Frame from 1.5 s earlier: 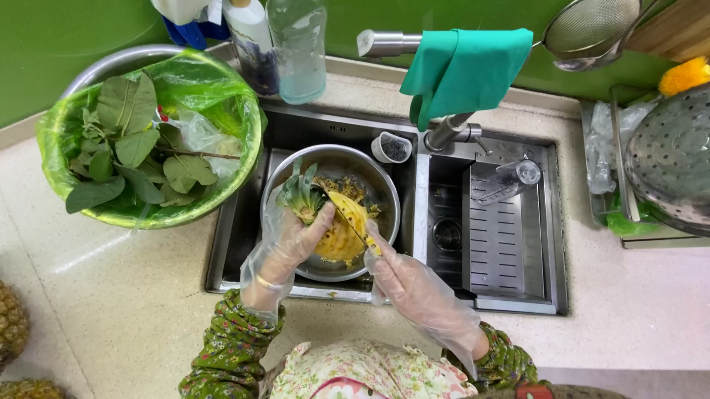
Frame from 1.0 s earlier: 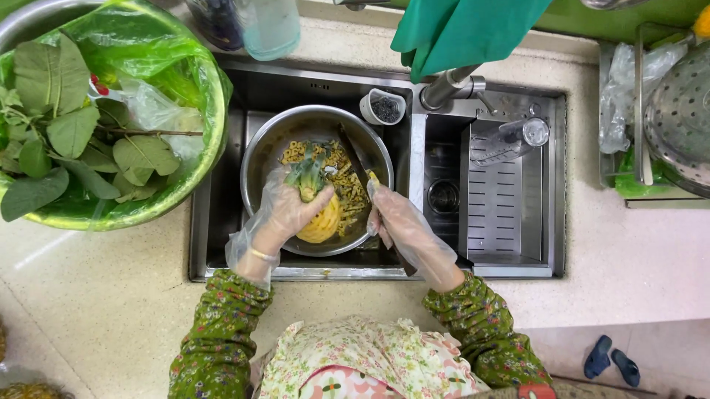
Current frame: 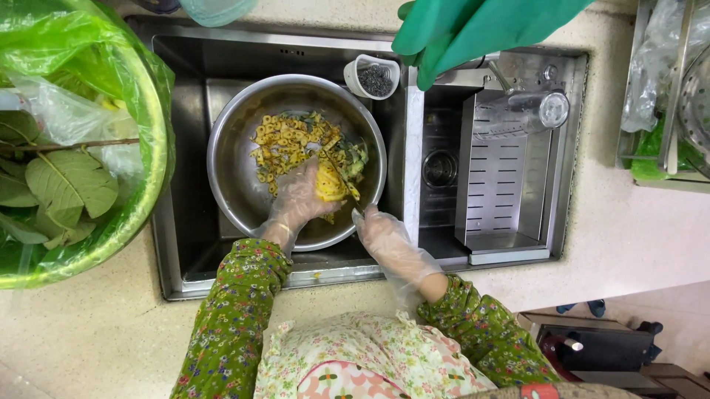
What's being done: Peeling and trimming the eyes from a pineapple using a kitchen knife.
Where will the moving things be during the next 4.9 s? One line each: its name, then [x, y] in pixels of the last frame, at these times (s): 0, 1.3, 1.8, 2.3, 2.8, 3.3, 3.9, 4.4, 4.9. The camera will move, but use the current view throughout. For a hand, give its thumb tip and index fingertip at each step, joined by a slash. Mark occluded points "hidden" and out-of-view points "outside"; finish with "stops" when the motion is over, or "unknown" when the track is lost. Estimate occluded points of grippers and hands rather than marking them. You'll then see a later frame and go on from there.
peeled yellow pineapple: [326, 181] [328, 183] [329, 181] [330, 181] [310, 195] [406, 249] [408, 267] [322, 249] [397, 241]
dark-bladed kitchen knife: [357, 211] [329, 169] [336, 178] [348, 195] hidden hidden hidden hidden hidden
left hand: [341, 208]/[313, 156] [340, 200]/[317, 157] [346, 200]/[314, 156] [343, 203]/[316, 159] [303, 180]/[311, 173] [244, 336]/[268, 302] outside outside [316, 338]/[324, 317]
right hand: [358, 217]/[371, 215] [349, 208]/[354, 208] [358, 215]/[365, 217] [362, 219]/[366, 213] [333, 201]/[350, 184] [415, 243]/[377, 240] [422, 240]/[370, 240] [366, 257]/[317, 240] [418, 211]/[366, 218]

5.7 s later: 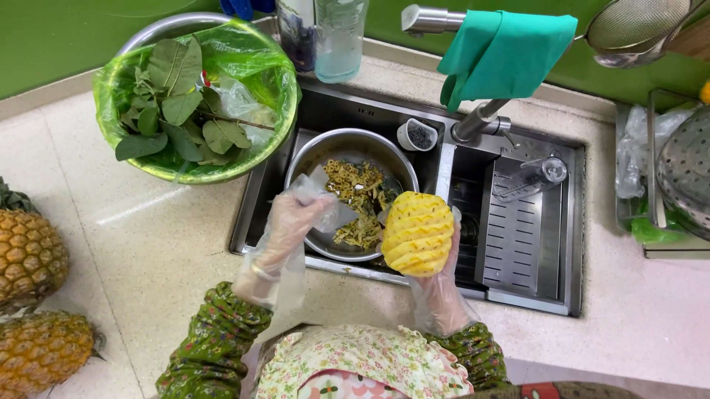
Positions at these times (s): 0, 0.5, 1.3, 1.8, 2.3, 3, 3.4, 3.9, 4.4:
peeled yellow pineapple: [418, 234] [418, 228] [392, 236] [397, 236] [398, 228] [411, 230] [407, 224] [425, 225] [393, 263]
clear plastic bag: [322, 202] [331, 222] [338, 202] [331, 202] [341, 215] [333, 201] [336, 210] [356, 212] [354, 213]
left hand: [328, 200]/[328, 198] [322, 216]/[302, 223] [358, 211]/[365, 213] [353, 212]/[359, 210] [343, 224]/[347, 221] [354, 206]/[343, 213] [358, 210]/[357, 207] [350, 190]/[370, 181] [356, 180]/[358, 168]
right hand: [458, 216]/[413, 195] [435, 208]/[380, 215] [429, 213]/[381, 201] [432, 218]/[390, 200] [443, 216]/[400, 197] [454, 215]/[404, 189] [437, 211]/[399, 191] [457, 211]/[410, 195] [432, 208]/[363, 208]

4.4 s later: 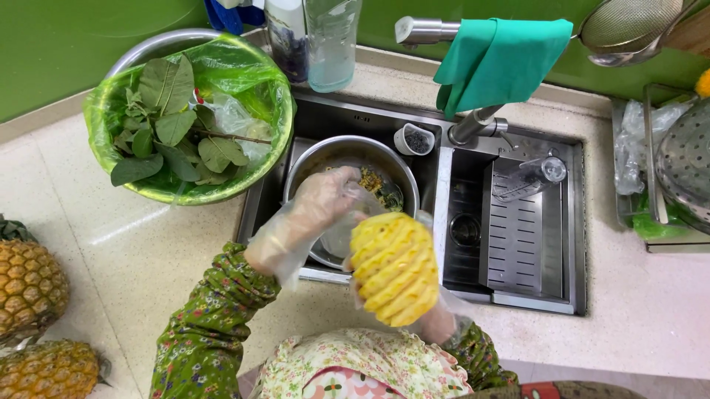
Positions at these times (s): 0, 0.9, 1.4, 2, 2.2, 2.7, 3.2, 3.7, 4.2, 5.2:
peeled yellow pineapple: [394, 268] [264, 212] [125, 197] [41, 195] [41, 195] [41, 195] [41, 195] [41, 195] [41, 195] hidden
dark-bladed kitchen knife: hidden hidden hidden hidden hidden hidden hidden [381, 227] [374, 224] [347, 216]
clear plastic bag: [353, 219] [282, 211] [96, 177] outside outside outside outside outside outside hidden
pineapple with large leafy crown: [50, 371] [50, 371] [50, 371] [50, 371] [50, 371] [51, 368] [239, 265] [329, 225] [341, 241] [345, 240]
left hand: [353, 187]/[356, 176] [178, 220]/[202, 212] outside outside outside outside/[113, 366] [176, 302]/[190, 259] [353, 228]/[316, 197] [355, 253]/[340, 209] [362, 249]/[340, 209]
right hand: [430, 214]/[362, 218] [320, 204]/[314, 207] [123, 175]/[110, 155] [77, 275]/[99, 243] outside outside [293, 270]/[287, 263] [370, 245]/[390, 207] [384, 252]/[389, 240] [378, 251]/[382, 256]

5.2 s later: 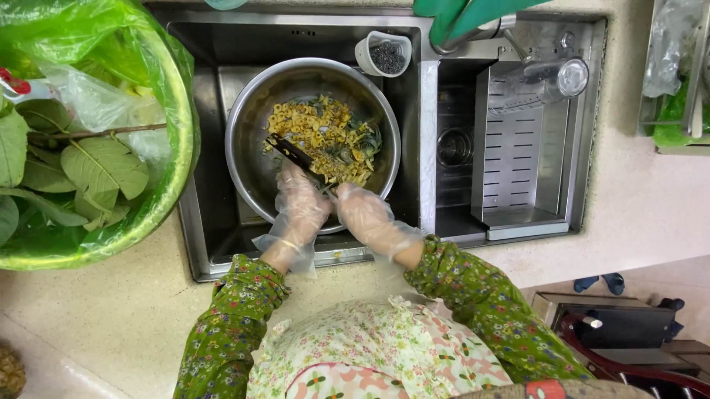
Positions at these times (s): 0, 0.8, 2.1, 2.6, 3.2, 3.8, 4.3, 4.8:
dark-bladed kitchen knife: [303, 162] [316, 167] [329, 168] [321, 192] [314, 169] [319, 169] [336, 173] [332, 161]
pineapple with large leafy crown: [311, 177] [318, 180] [309, 171] [311, 171] [324, 165] [326, 170] stops
left hand: [330, 200]/[291, 158] [338, 203]/[292, 157] [330, 189]/[268, 154] [327, 188]/[321, 162] [333, 195]/[306, 160] [341, 203]/[299, 154] [344, 204]/[304, 153] [339, 203]/[306, 157]
right hand: [349, 198]/[355, 203] [359, 209]/[367, 204] [341, 192]/[355, 209] [363, 233]/[376, 233] [351, 208]/[356, 208] [353, 208]/[365, 206] [372, 211]/[353, 193] [340, 178]/[352, 186]

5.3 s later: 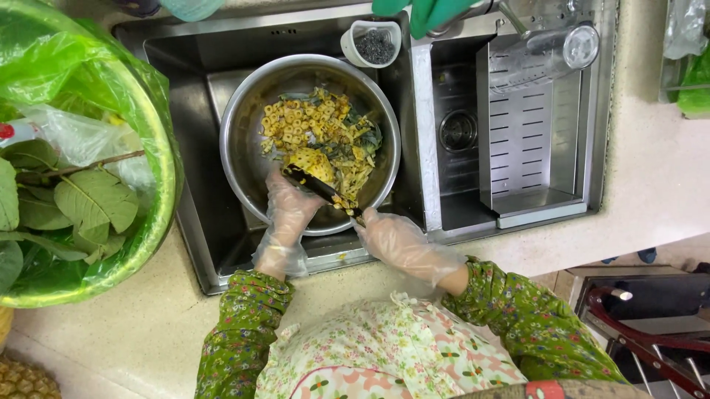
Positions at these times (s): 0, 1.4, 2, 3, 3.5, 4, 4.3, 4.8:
dark-bladed kitchen knife: [319, 188] [306, 178] [291, 157] [312, 161] [319, 161] [308, 169] [328, 170] [320, 169]
left hand: [332, 194]/[276, 160] [318, 199]/[266, 157] [320, 188]/[280, 157] [331, 197]/[286, 157] [328, 201]/[283, 155] [327, 191]/[270, 158] [327, 197]/[277, 159] [333, 197]/[282, 150]
right hand: [360, 227]/[375, 225] [366, 211]/[339, 199] [332, 200]/[350, 200] [340, 196]/[341, 187] [349, 193]/[344, 185] [340, 202]/[357, 204] [336, 187]/[348, 188] [353, 209]/[364, 213]

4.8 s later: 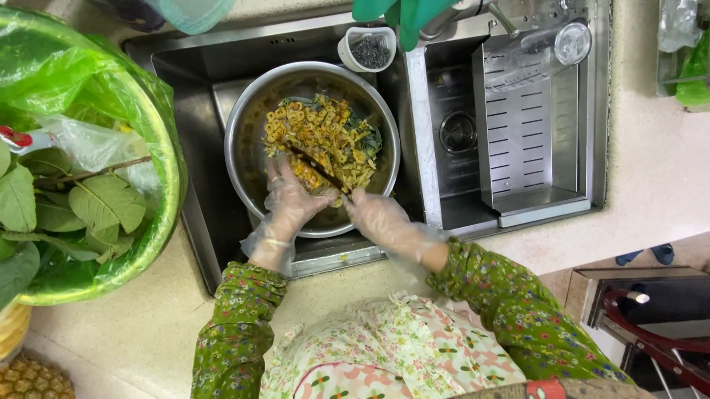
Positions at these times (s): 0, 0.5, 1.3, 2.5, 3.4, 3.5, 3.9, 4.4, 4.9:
dark-bladed kitchen knife: [317, 170] [316, 174] [311, 170] hidden [321, 171] [325, 167] [338, 178] [322, 191] [300, 162]
pineapple with large leafy crown: [311, 172] [315, 169] [316, 170] [308, 175] [306, 178] [310, 175] [318, 185] [312, 172] [313, 178]
left hand: [331, 197]/[279, 152] [341, 185]/[311, 159] [338, 194]/[286, 155] [327, 193]/[277, 165] [332, 193]/[280, 164] [330, 194]/[280, 163] [299, 208]/[312, 158] [334, 183]/[288, 154] [336, 198]/[290, 165]
right hand: [350, 208]/[362, 212] [349, 212]/[363, 214] [346, 203]/[362, 202] [358, 196]/[349, 185] [347, 201]/[361, 202] [353, 191]/[347, 180] [347, 186]/[364, 198] [357, 226]/[373, 223] [330, 197]/[345, 197]

